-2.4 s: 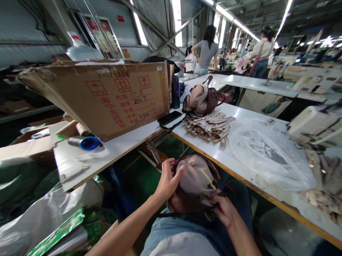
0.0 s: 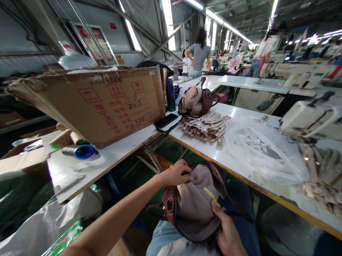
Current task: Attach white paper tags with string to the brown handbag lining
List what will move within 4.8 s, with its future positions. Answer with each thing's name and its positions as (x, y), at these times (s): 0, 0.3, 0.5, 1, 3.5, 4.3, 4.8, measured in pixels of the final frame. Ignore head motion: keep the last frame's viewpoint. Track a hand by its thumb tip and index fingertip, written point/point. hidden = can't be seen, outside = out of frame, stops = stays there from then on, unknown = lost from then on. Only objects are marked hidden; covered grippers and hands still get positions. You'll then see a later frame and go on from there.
brown handbag with beige lining: (194, 201) (197, 201) (198, 194) (197, 197) hidden hidden (195, 195)
left hand: (194, 179)/(192, 176) (194, 167)/(190, 172) (193, 162)/(190, 165) (188, 232)/(189, 235) unknown
right hand: (213, 201)/(209, 197) (220, 195)/(214, 193) (218, 192)/(209, 192) (213, 194)/(208, 188) unknown

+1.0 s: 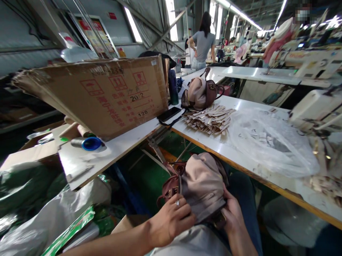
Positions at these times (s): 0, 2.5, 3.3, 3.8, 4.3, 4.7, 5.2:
brown handbag with beige lining: (200, 188) hidden hidden (198, 185) (208, 194) (219, 200) (225, 196)

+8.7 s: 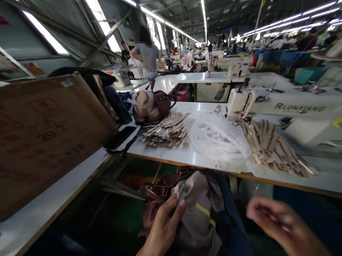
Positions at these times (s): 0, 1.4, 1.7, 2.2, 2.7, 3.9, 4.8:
brown handbag with beige lining: (190, 212) (182, 214) (184, 217) (184, 216) (183, 213) (184, 213) (185, 215)
pink thread snips: (308, 166) (212, 203) (198, 207) (193, 205) (198, 198) (203, 221) (201, 213)
left hand: (188, 204)/(190, 205) (180, 209)/(184, 215) (182, 211)/(185, 218) (175, 204)/(185, 204) (177, 204)/(180, 215) (182, 208)/(185, 213) (183, 204)/(183, 217)

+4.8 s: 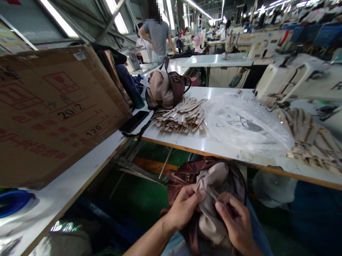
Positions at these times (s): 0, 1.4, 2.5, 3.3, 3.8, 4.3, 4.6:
brown handbag with beige lining: (207, 203) (208, 202) (208, 204) (207, 205) (208, 198) (209, 196) (207, 193)
pink thread snips: (222, 202) (227, 197) (223, 203) (226, 193) (217, 182) (218, 173) (216, 175)
left hand: (205, 192)/(204, 204) (208, 196)/(213, 199) (209, 200)/(211, 207) (208, 198)/(210, 205) (203, 191)/(203, 197) (207, 179)/(209, 190) (203, 181)/(207, 189)
right hand: (218, 203)/(219, 213) (222, 202)/(217, 194) (218, 203)/(217, 209) (215, 198)/(214, 194) (205, 186)/(208, 183) (209, 175)/(212, 181) (206, 181)/(209, 188)

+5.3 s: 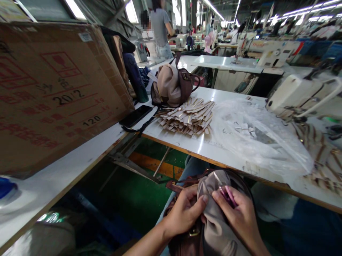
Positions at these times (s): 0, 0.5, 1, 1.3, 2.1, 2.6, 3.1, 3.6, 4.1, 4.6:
brown handbag with beige lining: (212, 212) (214, 212) (214, 213) (214, 214) (216, 216) (215, 218) stops
pink thread snips: (226, 192) (240, 203) (235, 215) (232, 212) (242, 212) (227, 202) (229, 199) (226, 200) (223, 196) (242, 218)
left hand: (209, 197)/(210, 205) (210, 196)/(210, 206) (211, 199)/(210, 208) (213, 198)/(211, 209) (213, 201)/(212, 210) (216, 204)/(218, 211) (210, 204)/(216, 212) (216, 208)/(217, 219) (214, 208)/(221, 211) (213, 208)/(221, 211)
right hand: (215, 195)/(219, 205) (234, 207)/(229, 203) (231, 217)/(229, 218) (229, 216)/(229, 220) (231, 212)/(230, 211) (219, 201)/(217, 208) (219, 200)/(219, 206) (218, 201)/(217, 208) (216, 199)/(215, 206) (237, 220)/(234, 216)

